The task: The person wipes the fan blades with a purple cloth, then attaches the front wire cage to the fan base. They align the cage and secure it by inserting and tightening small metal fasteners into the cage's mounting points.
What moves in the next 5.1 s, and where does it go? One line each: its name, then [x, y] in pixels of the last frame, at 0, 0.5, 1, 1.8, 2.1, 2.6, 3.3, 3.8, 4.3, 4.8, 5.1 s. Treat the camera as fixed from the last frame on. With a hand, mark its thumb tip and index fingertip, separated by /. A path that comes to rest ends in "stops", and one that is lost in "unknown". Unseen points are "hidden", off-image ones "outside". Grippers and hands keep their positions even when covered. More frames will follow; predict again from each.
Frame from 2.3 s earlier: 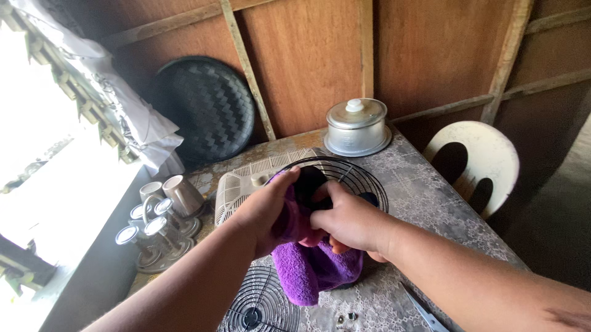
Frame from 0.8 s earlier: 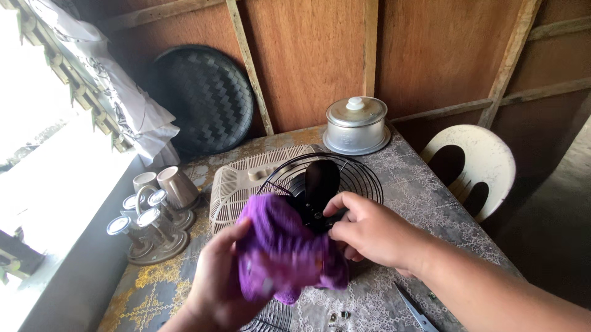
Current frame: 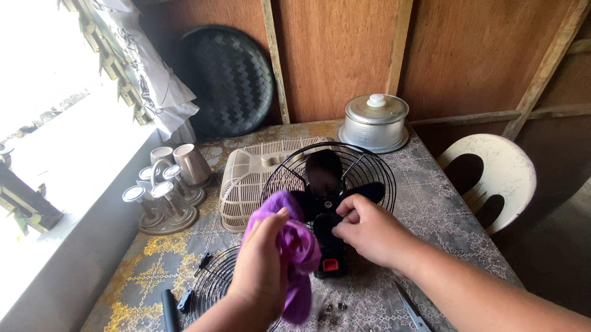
purple cloth: [295, 254] [304, 213] [304, 230] [277, 229] [297, 252] [302, 230] [312, 220] [284, 252] [322, 250] [295, 246] [188, 175]
black desk fan with blades: [327, 203] [340, 190] [344, 186] [324, 201] [324, 204] [336, 198] [340, 195] [320, 204] [324, 201] [324, 201] [318, 205]
left hand: [277, 213]/[283, 215] [314, 153]/[300, 180] [346, 166]/[320, 167] [247, 178]/[260, 179] [268, 203]/[280, 203] [313, 188]/[294, 189] [316, 181]/[310, 178] [254, 212]/[268, 220] [309, 215]/[305, 216] [265, 205]/[278, 212] [141, 118]/[151, 117]
right hand: [335, 231]/[338, 215] [325, 209]/[329, 194] [325, 207]/[325, 198] [333, 220]/[332, 203] [331, 223]/[331, 205] [339, 234]/[341, 214] [343, 242]/[333, 227] [342, 231]/[345, 221] [347, 232]/[350, 217] [344, 241]/[349, 219] [341, 280]/[343, 276]

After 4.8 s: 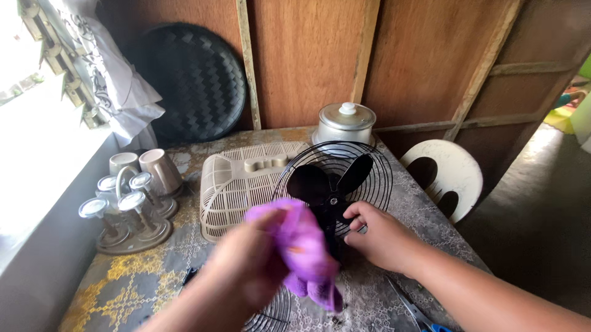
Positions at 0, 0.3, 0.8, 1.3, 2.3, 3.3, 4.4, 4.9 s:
purple cloth: [300, 249] [176, 182] [124, 273] [114, 286] stops
front wire fan cage: [263, 312] [263, 312] [263, 312] [222, 304] [353, 245] [361, 213] [359, 215] [357, 216]
left hand: [277, 208]/[291, 213] [138, 115]/[149, 115] [131, 302]/[144, 288] outside/[228, 322] [268, 268]/[267, 254] [287, 240]/[258, 221] [291, 238]/[265, 233] [289, 242]/[264, 233]
right hand: [348, 239]/[349, 218] [349, 278]/[348, 274] outside outside [395, 204]/[383, 189] [377, 175]/[375, 147] [374, 177]/[373, 154] [372, 177]/[373, 156]

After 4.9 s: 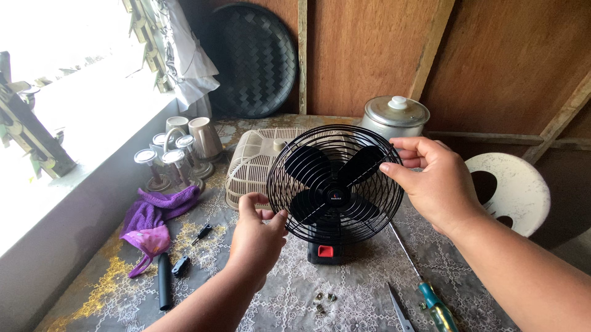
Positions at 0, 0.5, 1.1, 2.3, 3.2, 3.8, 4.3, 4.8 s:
front wire fan cage: [336, 195] [338, 193] [336, 193] [331, 207] [334, 204] stops
left hand: [287, 215]/[269, 202] [282, 223]/[268, 203] [284, 217]/[277, 212] [280, 222]/[264, 213] stops
right hand: [383, 168]/[390, 147] [384, 168]/[392, 149] [388, 179]/[401, 166] [389, 200]/[403, 187] [393, 196]/[405, 183] stops

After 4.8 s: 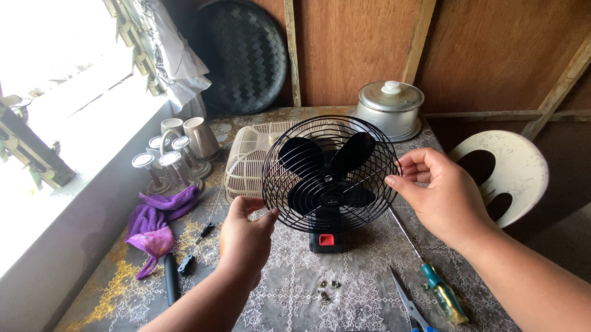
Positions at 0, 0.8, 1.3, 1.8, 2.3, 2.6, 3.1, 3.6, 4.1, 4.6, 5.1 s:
left hand: [277, 210]/[266, 205] [277, 200]/[265, 195] [276, 198]/[266, 195] [274, 196]/[264, 189] [280, 195]/[265, 188] [277, 192]/[264, 182] [275, 193]/[264, 186] [274, 203]/[262, 194] [272, 188]/[260, 178] stops
right hand: [389, 179]/[401, 167] [387, 176]/[399, 163] [386, 171]/[397, 162] [386, 171]/[400, 159] [385, 167]/[398, 157] [386, 168]/[399, 156] [386, 179]/[399, 166] [387, 203]/[401, 191] [384, 181]/[399, 171] [389, 186]/[401, 177] [388, 178]/[400, 170]

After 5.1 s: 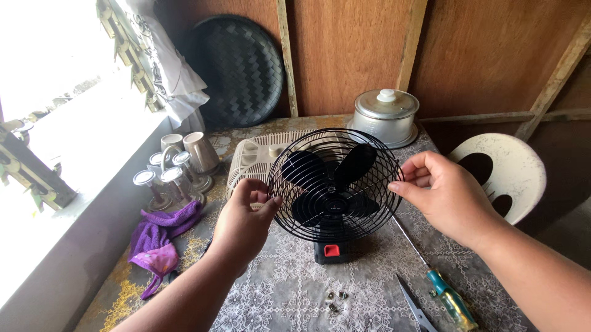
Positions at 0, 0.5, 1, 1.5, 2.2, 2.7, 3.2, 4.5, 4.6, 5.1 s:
left hand: [280, 199]/[268, 193] [278, 204]/[266, 198] [280, 194]/[268, 189] [278, 188]/[262, 182] [289, 205]/[264, 181] [286, 198]/[264, 178] [288, 199]/[268, 179] [288, 204]/[267, 188] [290, 205]/[268, 190] [287, 203]/[272, 195]
right hand: [392, 186]/[403, 178] [389, 181]/[399, 171] [391, 182]/[401, 172] [389, 177]/[398, 168] [389, 176]/[399, 166] [386, 179]/[397, 165] [388, 177]/[397, 162] [386, 181]/[395, 157] [383, 193]/[390, 166] [380, 186]/[389, 169]

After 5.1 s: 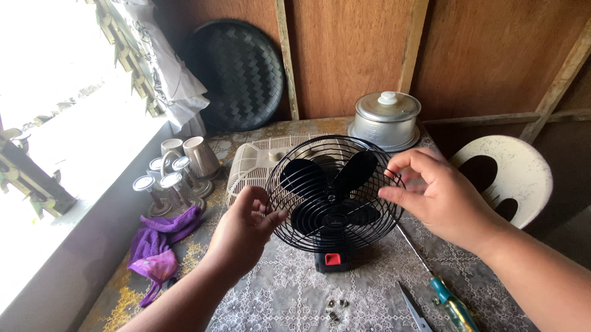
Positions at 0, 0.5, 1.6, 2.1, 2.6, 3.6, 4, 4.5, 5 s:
front wire fan cage: [336, 216] [337, 214] [335, 212] [338, 214] [338, 214] [337, 213] [336, 215] [322, 219] [326, 219]
left hand: [287, 213]/[271, 204] [284, 210]/[267, 200] [297, 206]/[282, 157] [299, 199]/[280, 164] [298, 198]/[278, 169] [296, 195]/[275, 170] [297, 197]/[286, 160] [290, 198]/[298, 147] [296, 196]/[302, 146]
right hand: [383, 196]/[392, 178] [383, 189]/[386, 175] [375, 187]/[375, 173] [378, 185]/[383, 169] [378, 184]/[382, 166] [376, 184]/[389, 171] [372, 185]/[379, 167] [384, 188]/[404, 157] [373, 230]/[393, 225]

